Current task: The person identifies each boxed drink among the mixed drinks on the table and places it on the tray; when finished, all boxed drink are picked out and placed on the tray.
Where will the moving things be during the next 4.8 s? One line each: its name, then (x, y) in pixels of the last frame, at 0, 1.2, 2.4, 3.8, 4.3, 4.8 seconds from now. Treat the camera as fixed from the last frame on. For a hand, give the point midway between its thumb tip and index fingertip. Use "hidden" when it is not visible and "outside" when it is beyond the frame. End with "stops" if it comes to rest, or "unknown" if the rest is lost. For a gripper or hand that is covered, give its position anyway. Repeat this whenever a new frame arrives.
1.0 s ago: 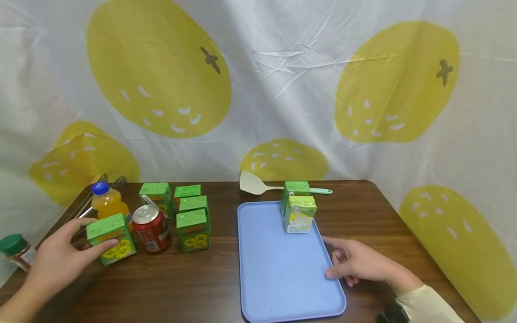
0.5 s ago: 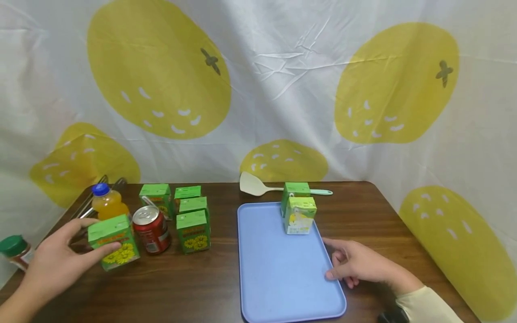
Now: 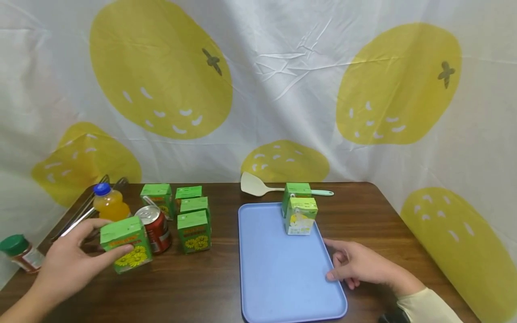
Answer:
green juice box: (127, 245) (205, 249) (273, 237) (302, 236) stops
left hand: (136, 234) (212, 240) (275, 229) (304, 227) stops

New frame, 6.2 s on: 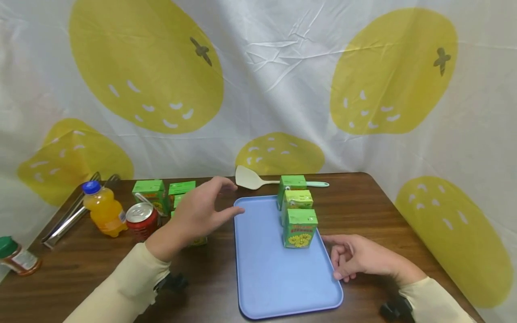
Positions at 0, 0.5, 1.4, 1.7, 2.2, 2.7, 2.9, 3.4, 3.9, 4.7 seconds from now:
green juice box with straw: (151, 196) (151, 196) (151, 196) (151, 196) (155, 197) (156, 196) (156, 196) (157, 195) (156, 190) (159, 174)
left hand: (242, 197) (199, 177) (170, 178) (169, 181) (169, 185) (168, 188) (166, 189) (167, 189) (166, 185) (169, 168)

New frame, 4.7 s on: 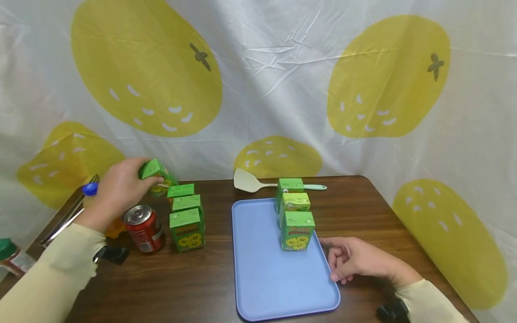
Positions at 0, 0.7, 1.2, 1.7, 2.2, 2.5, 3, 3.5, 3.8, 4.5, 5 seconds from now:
green juice box with straw: (158, 177) (164, 165) (177, 166) (196, 175) (220, 189) (234, 199) (255, 217) (273, 234) (286, 243) (300, 253) (304, 254)
left hand: (168, 171) (172, 158) (185, 160) (202, 169) (226, 185) (240, 193) (262, 208) (282, 223) (295, 232) (309, 242) (312, 243)

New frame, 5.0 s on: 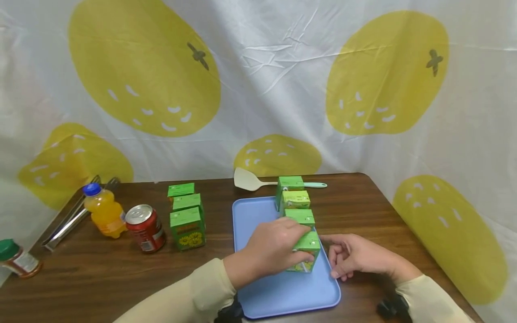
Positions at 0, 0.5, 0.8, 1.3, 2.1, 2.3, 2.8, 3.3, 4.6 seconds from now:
left hand: (312, 241) (312, 242) (312, 243) (307, 243) (284, 216) (275, 211) (240, 198) (214, 203) (199, 218)

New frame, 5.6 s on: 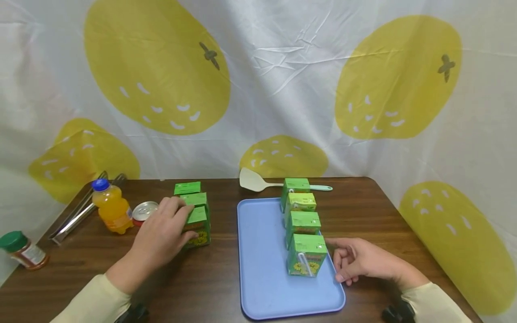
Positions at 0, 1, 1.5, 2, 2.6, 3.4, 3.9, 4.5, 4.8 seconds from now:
green juice box: (196, 227) (196, 230) (200, 234) (217, 229) (244, 212) (257, 202) stops
left hand: (202, 216) (204, 220) (210, 222) (226, 217) (252, 202) (264, 192) (265, 189) stops

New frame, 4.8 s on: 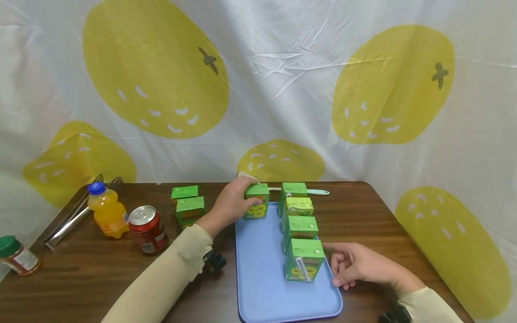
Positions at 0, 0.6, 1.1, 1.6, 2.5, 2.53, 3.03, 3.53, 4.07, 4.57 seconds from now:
left hand: (264, 190) (264, 190) (258, 182) (247, 184) (220, 196) (219, 197) (206, 203) (205, 209) (204, 211) (198, 209)

